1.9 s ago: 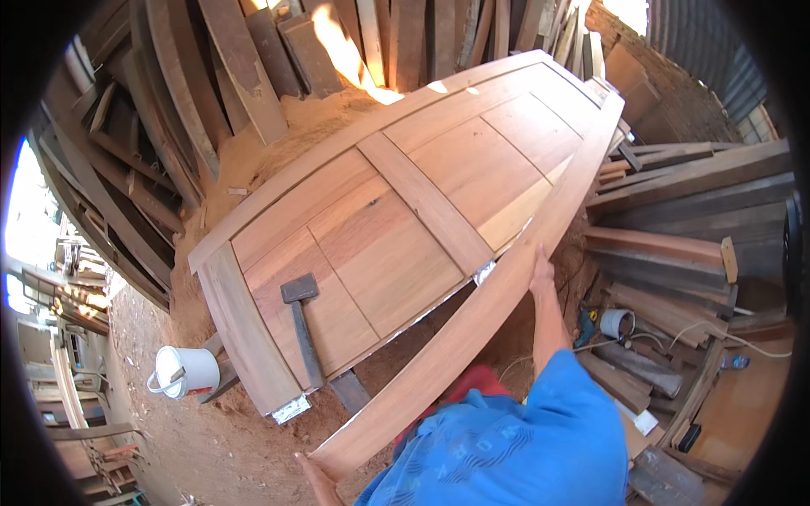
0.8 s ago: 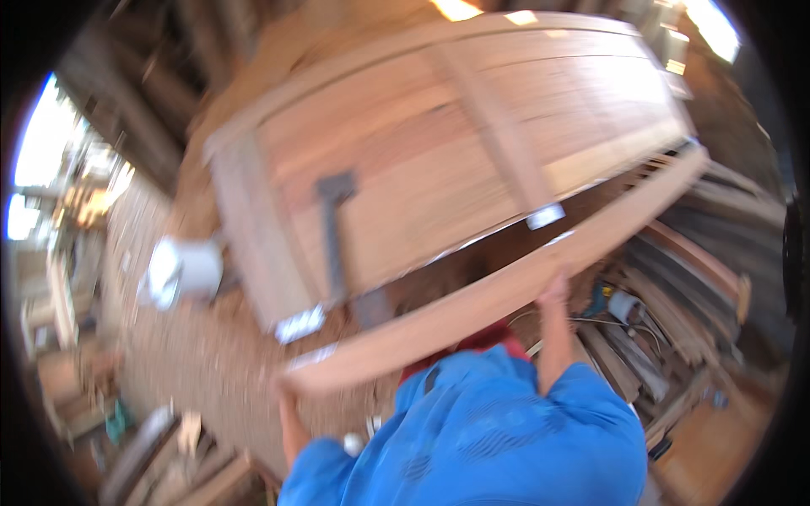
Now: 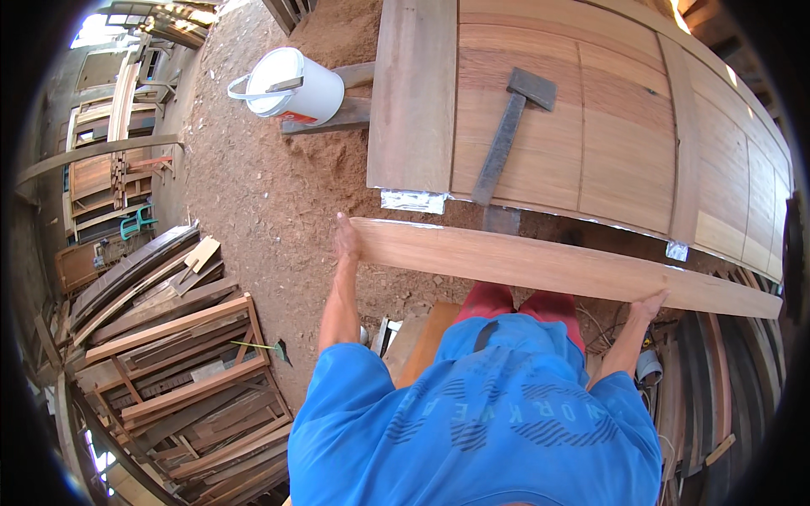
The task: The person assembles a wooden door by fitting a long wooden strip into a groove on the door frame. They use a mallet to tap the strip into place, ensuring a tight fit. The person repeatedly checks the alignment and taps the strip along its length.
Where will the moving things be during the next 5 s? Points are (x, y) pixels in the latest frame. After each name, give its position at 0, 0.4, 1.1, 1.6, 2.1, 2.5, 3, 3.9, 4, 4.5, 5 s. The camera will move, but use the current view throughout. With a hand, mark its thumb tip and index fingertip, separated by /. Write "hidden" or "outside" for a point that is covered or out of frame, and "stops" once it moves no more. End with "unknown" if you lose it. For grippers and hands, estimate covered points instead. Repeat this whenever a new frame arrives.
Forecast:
hatchet with dark handle (used as mallet): (509, 124) (509, 124) (509, 124) (509, 124) (509, 124) (509, 124) (509, 124) (509, 124) (509, 124) (531, 125) (688, 316)
left hand: (340, 214)/(345, 222) (349, 207)/(356, 216) (379, 151)/(386, 163) (379, 151)/(383, 167) (380, 149)/(391, 165) (380, 148)/(387, 164) (379, 147)/(388, 158) (378, 143)/(388, 153) (375, 144)/(383, 153) (372, 144)/(359, 145) (586, 298)/(585, 305)
right hand: (669, 291)/(659, 280) (674, 286)/(663, 277) (640, 291)/(631, 283) (639, 294)/(630, 289) (636, 290)/(625, 288) (621, 283)/(608, 282) (621, 285)/(608, 281) (556, 139)/(588, 141) (517, 111)/(554, 117) (513, 128)/(544, 120) (675, 283)/(674, 289)

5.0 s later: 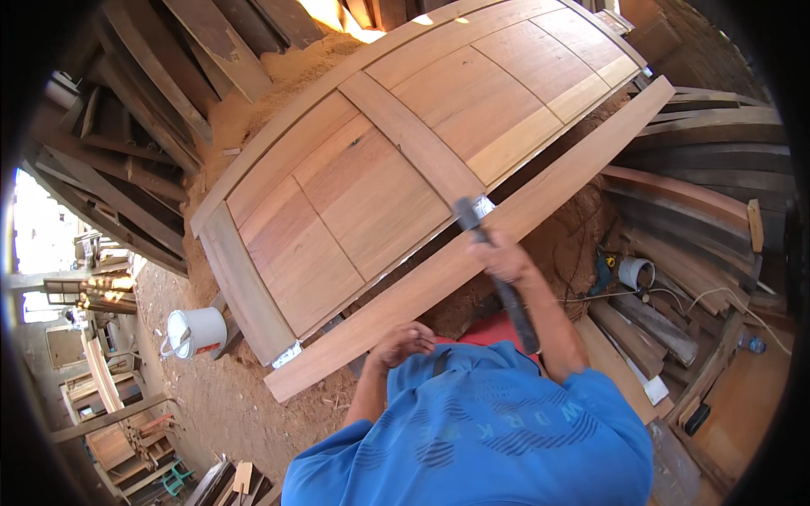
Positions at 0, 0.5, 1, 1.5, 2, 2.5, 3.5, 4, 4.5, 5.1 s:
long wooden strip: (519, 215) (519, 215) (519, 215) (543, 237) (550, 236) (549, 238) (524, 208) (527, 222) (517, 227) (524, 188)
hatchet with dark handle (used as mallet): (491, 259) (606, 253) (592, 259) (598, 268) (611, 219) (600, 225) (582, 230) (568, 241) (572, 230) (630, 223)
left hand: (414, 332)/(429, 333) (435, 317)/(447, 330) (428, 281)/(436, 274) (470, 261)/(479, 255) (469, 267)/(479, 260) (466, 268)/(478, 260) (364, 349)/(374, 327) (358, 343)/(375, 324) (360, 331)/(388, 327) (472, 213)/(496, 232)
right hand: (471, 247)/(479, 250) (613, 230)/(610, 239) (589, 232)/(584, 239) (591, 228)/(584, 231) (616, 191)/(610, 195) (600, 202)/(598, 208) (575, 209)/(576, 216) (563, 218)/(563, 225) (563, 211)/(563, 217) (617, 204)/(616, 209)

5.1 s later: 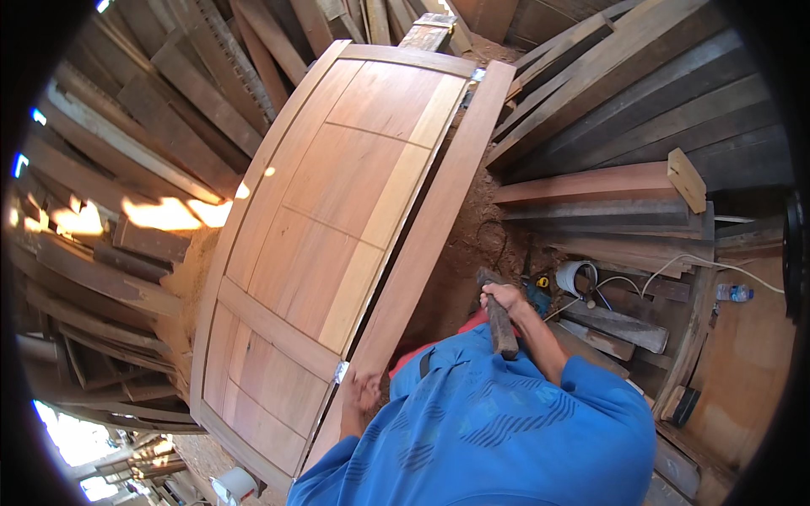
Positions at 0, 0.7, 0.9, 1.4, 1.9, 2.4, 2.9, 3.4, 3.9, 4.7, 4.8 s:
long wooden strip: (399, 301) (422, 281) (422, 281) (422, 281) (448, 234) (468, 227) (467, 226) (461, 225) (456, 331) stops
hatchet with dark handle (used as mallet): (496, 311) (548, 244) (540, 216) (531, 178) (528, 111) (528, 118) (527, 119) (527, 115) (551, 112) (522, 107) (522, 106)
left hand: (349, 368)/(376, 371) (384, 201)/(402, 208) (400, 187)/(401, 194) (383, 157)/(380, 160) (480, 136)/(467, 128) (461, 71)/(456, 67) (468, 71)/(462, 81) (461, 70)/(458, 78) (462, 72)/(460, 78) (451, 57)/(448, 59) (446, 59)/(443, 60)
right hand: (483, 287)/(484, 293) (549, 222)/(547, 227) (537, 197)/(536, 201) (528, 157)/(527, 162) (522, 92)/(520, 99) (522, 95)/(516, 103) (525, 98)/(521, 108) (520, 94)/(517, 104) (543, 101)/(543, 106) (513, 95)/(513, 98) (512, 94)/(513, 98)

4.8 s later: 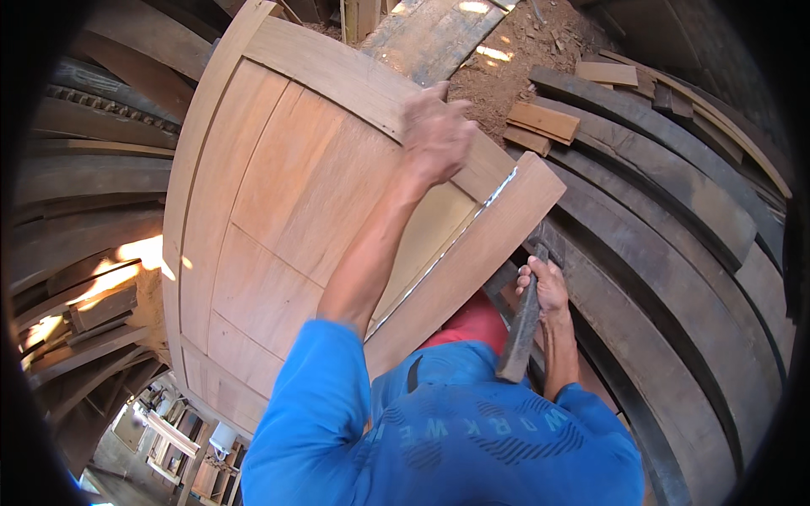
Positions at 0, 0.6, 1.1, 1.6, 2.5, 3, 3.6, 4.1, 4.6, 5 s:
long wooden strip: (392, 340) (392, 340) (392, 340) (392, 340) (352, 369) (349, 371) (334, 386) stops
hatchet with dark handle (used as mallet): (528, 306) (515, 353) (474, 372) (467, 361) (497, 362) (428, 378) (410, 388) (432, 417) (358, 433) (346, 433)
left hand: (458, 128)/(453, 115) (333, 294)/(307, 278) (322, 305)/(306, 287) (352, 389)/(373, 390) (334, 396)/(355, 384) (314, 413)/(325, 399) (320, 412)/(334, 412) (288, 397)/(282, 387) (292, 397)/(285, 387) (289, 399)/(287, 396)
right hand: (535, 257)/(532, 262) (518, 321)/(512, 329) (472, 342)/(470, 348) (462, 334)/(459, 342) (493, 335)/(491, 342) (415, 355)/(416, 363) (401, 371)/(398, 376) (434, 403)/(430, 406) (356, 423)/(354, 424) (346, 423)/(347, 424)

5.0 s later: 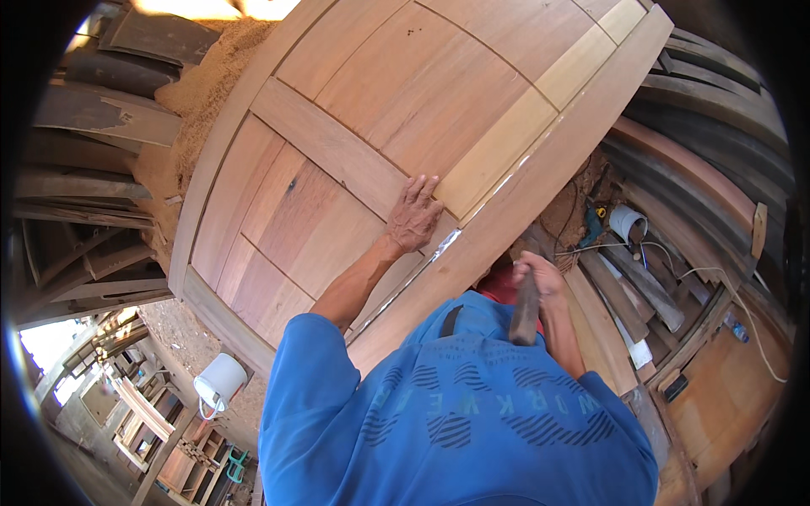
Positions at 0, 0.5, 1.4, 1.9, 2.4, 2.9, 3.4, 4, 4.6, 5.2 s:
hatchet with dark handle (used as mallet): (529, 285) (532, 293) (560, 301) (556, 290) (544, 284) (529, 294) (526, 286) (531, 287) (539, 278) (497, 232)
left hand: (437, 214)/(439, 203) (439, 214)/(442, 206) (439, 217)/(441, 206) (439, 217)/(442, 207) (440, 217)/(442, 207) (439, 214)/(442, 204) (439, 213)/(442, 204) (427, 209)/(421, 176) (425, 209)/(420, 183) (418, 204)/(419, 185)
right hand: (537, 255)/(536, 260) (533, 264)/(531, 268) (557, 276)/(556, 280) (558, 265)/(554, 271) (544, 258)/(541, 264) (521, 265)/(521, 268) (523, 257)/(521, 261) (534, 260)/(532, 267) (532, 254)/(531, 257) (495, 251)/(491, 227)

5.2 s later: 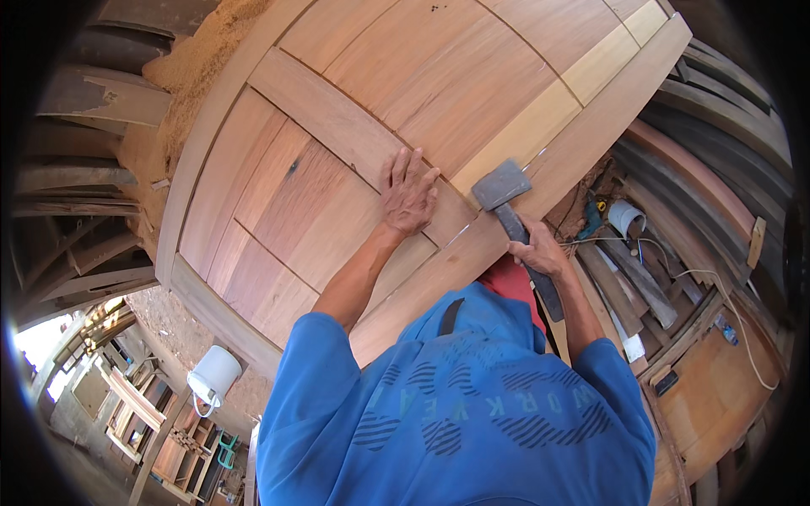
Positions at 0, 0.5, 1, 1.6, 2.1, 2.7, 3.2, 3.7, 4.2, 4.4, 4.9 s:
hatchet with dark handle (used as mallet): (515, 228) (512, 222) (522, 219) (574, 274) (575, 273) (553, 263) (541, 266) (525, 267) (498, 334) (484, 351) (450, 352)
left hand: (434, 191)/(436, 171) (434, 191)/(436, 172) (434, 193)/(436, 172) (434, 191)/(436, 173) (432, 189)/(436, 173) (426, 205)/(409, 180) (433, 298)/(400, 280) (422, 300)/(390, 281) (270, 360)/(264, 361) (269, 356)/(270, 356) (265, 349)/(266, 346)
right hand: (513, 247)/(508, 221) (519, 242)/(507, 217) (518, 235)/(511, 206) (572, 254)/(572, 245) (578, 254)/(576, 254) (548, 236)/(546, 243) (526, 245)/(527, 258) (511, 245)/(511, 256) (492, 315)/(489, 321) (479, 332)/(476, 336) (444, 332)/(441, 338)

